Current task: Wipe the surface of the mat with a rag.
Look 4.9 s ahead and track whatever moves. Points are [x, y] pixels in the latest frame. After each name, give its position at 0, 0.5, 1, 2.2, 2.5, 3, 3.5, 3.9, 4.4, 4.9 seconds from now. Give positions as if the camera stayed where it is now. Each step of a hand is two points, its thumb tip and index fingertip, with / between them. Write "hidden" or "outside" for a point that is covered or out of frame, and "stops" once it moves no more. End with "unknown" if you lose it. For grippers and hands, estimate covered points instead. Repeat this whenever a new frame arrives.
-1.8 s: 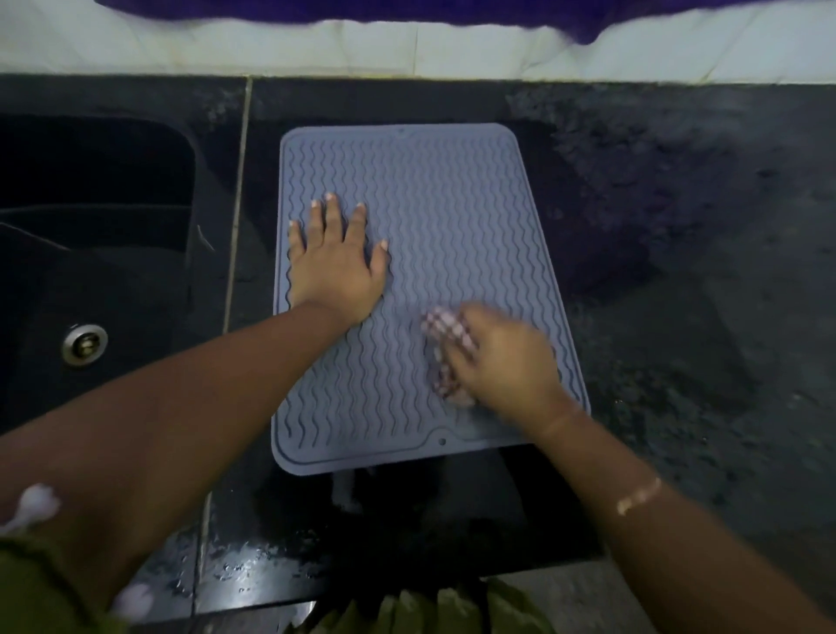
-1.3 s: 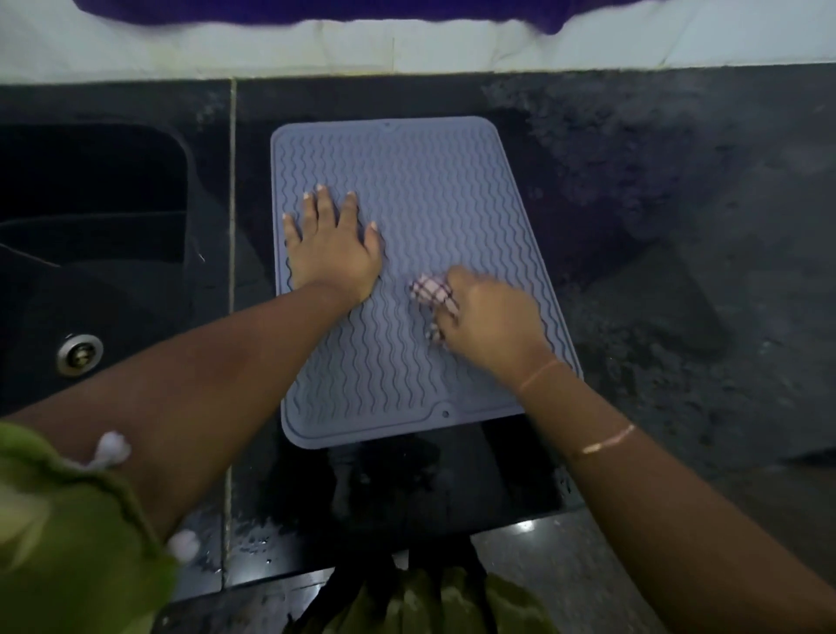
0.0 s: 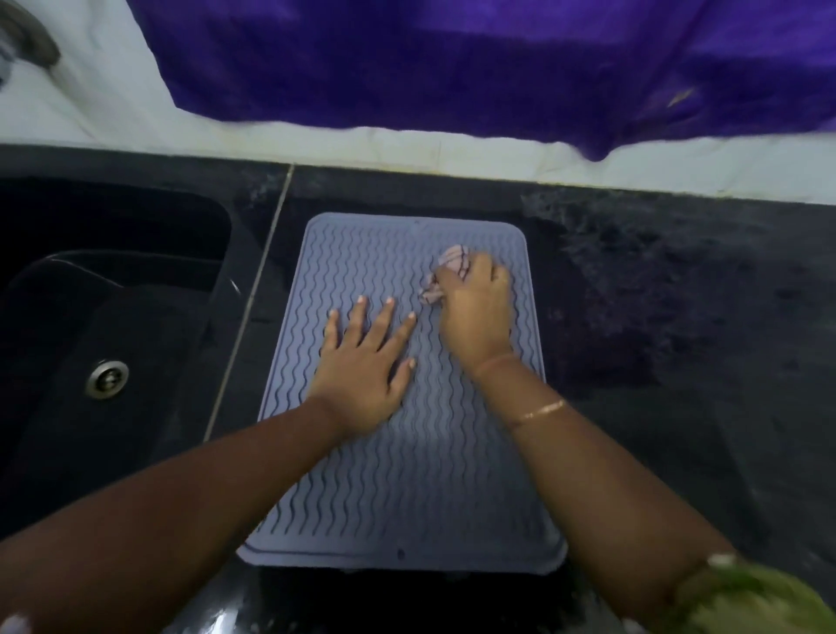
checkered rag: [445, 271] [449, 297] [445, 222] [444, 450] [434, 339] [441, 408] [460, 516] [464, 411] [451, 273] [447, 220]
left hand: [410, 356]/[409, 306] [409, 349]/[406, 299] [410, 348]/[404, 296] [405, 346]/[402, 299] [404, 342]/[402, 298] [405, 342]/[401, 298] [407, 347]/[398, 301] [438, 345]/[422, 292] [438, 342]/[423, 289] [434, 337]/[423, 289]
right hand: [455, 290]/[446, 270] [455, 318]/[455, 278] [459, 242]/[451, 196] [452, 488]/[425, 431] [443, 357]/[427, 312] [448, 425]/[436, 374] [470, 557]/[448, 480] [460, 431]/[472, 387] [453, 285]/[461, 257] [453, 231]/[462, 210]

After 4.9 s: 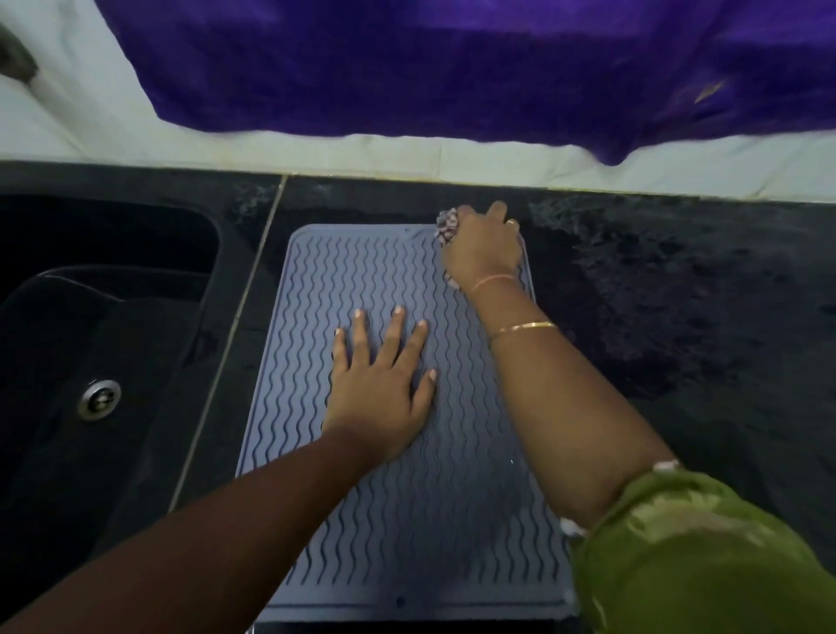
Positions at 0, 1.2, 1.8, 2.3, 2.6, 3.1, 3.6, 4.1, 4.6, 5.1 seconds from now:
checkered rag: [448, 233] [462, 525] [482, 523] [461, 277] [458, 227] [464, 246] [484, 501] [476, 445] [471, 338] [530, 426]
left hand: [431, 365]/[419, 310] [423, 363]/[416, 313] [434, 357]/[414, 325] [440, 348]/[426, 297] stops
right hand: [454, 244]/[464, 221] [462, 569]/[476, 496] [481, 562]/[483, 481] [476, 285]/[480, 259] [469, 245]/[469, 218] [467, 257]/[484, 240] [464, 537]/[490, 463] [471, 455]/[487, 415] [464, 347]/[486, 320] [525, 452]/[538, 388]

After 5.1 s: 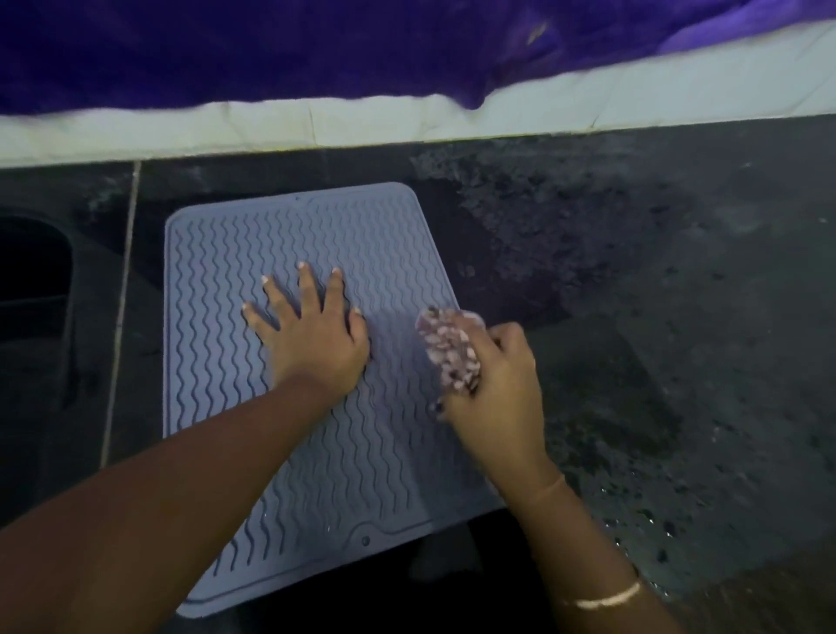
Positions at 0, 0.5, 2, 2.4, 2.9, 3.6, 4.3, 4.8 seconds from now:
checkered rag: [449, 350] [371, 172] [384, 202] [470, 457] [425, 327] [431, 371] [407, 282] [482, 465]
left hand: [354, 306]/[329, 264] [353, 304]/[327, 260] [352, 302]/[329, 260] [351, 303]/[326, 263] [352, 301]/[325, 262] [350, 301]/[326, 263] [351, 301]/[325, 262] [348, 306]/[337, 279]
right hand: [450, 374]/[449, 316] [372, 188]/[391, 165] [388, 213]/[399, 186] [475, 491]/[474, 429] [428, 342]/[434, 306] [430, 385]/[435, 341] [413, 297]/[413, 264] [479, 487]/[453, 439]

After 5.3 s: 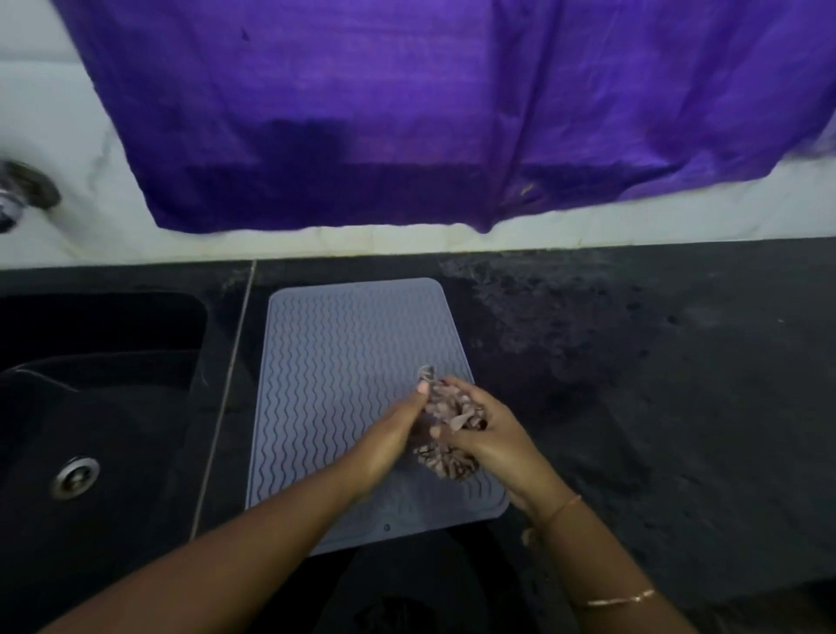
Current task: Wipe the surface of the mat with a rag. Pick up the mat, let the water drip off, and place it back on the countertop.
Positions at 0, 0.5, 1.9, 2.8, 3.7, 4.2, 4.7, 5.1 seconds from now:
grey silicone drying mat: [366, 399] [366, 399] [371, 401] [361, 374] [334, 199] [353, 224] [348, 186] [355, 223]
checkered rag: [449, 425] [458, 413] [557, 416] stops
left hand: [430, 379]/[453, 398] [446, 399]/[476, 399] [349, 548]/[344, 482] [317, 517]/[308, 503] outside [192, 45]/[216, 48] [184, 17]/outside [197, 39]/[228, 21]
right hand: [431, 432]/[438, 378] [462, 402]/[464, 386] [404, 498]/[405, 446] [439, 464]/[417, 440] outside [452, 71]/[422, 52] [462, 17]/outside [467, 30]/outside

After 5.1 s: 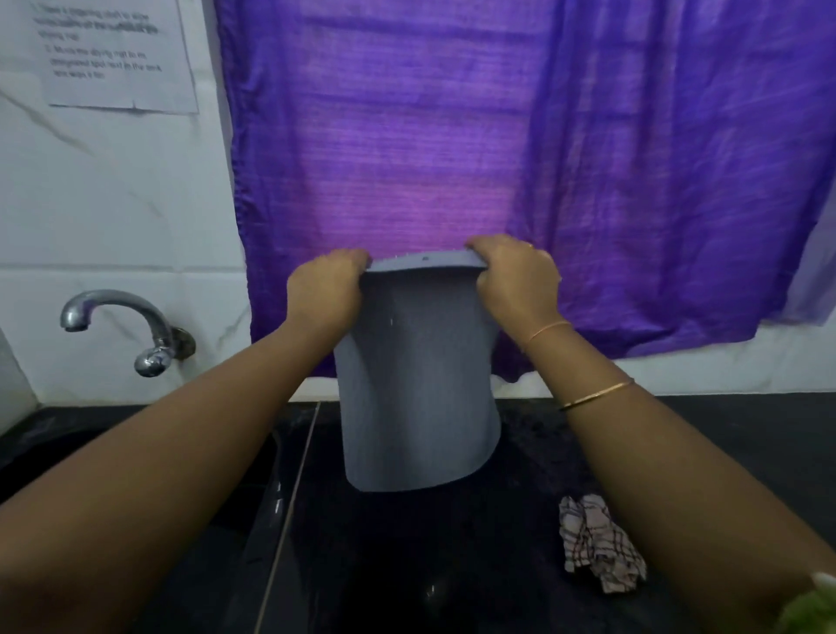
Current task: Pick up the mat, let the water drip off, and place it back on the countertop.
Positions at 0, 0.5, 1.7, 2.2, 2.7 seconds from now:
grey silicone drying mat: [418, 373] [417, 386] [405, 415] [399, 501] [401, 543]
left hand: [344, 273]/[359, 264] [342, 292]/[348, 287] [346, 417]/[362, 408] [318, 619]/[350, 560] outside/[338, 619]
right hand: [494, 268]/[471, 244] [481, 298]/[457, 296] [463, 422]/[440, 417] [475, 594]/[435, 560] outside/[449, 618]

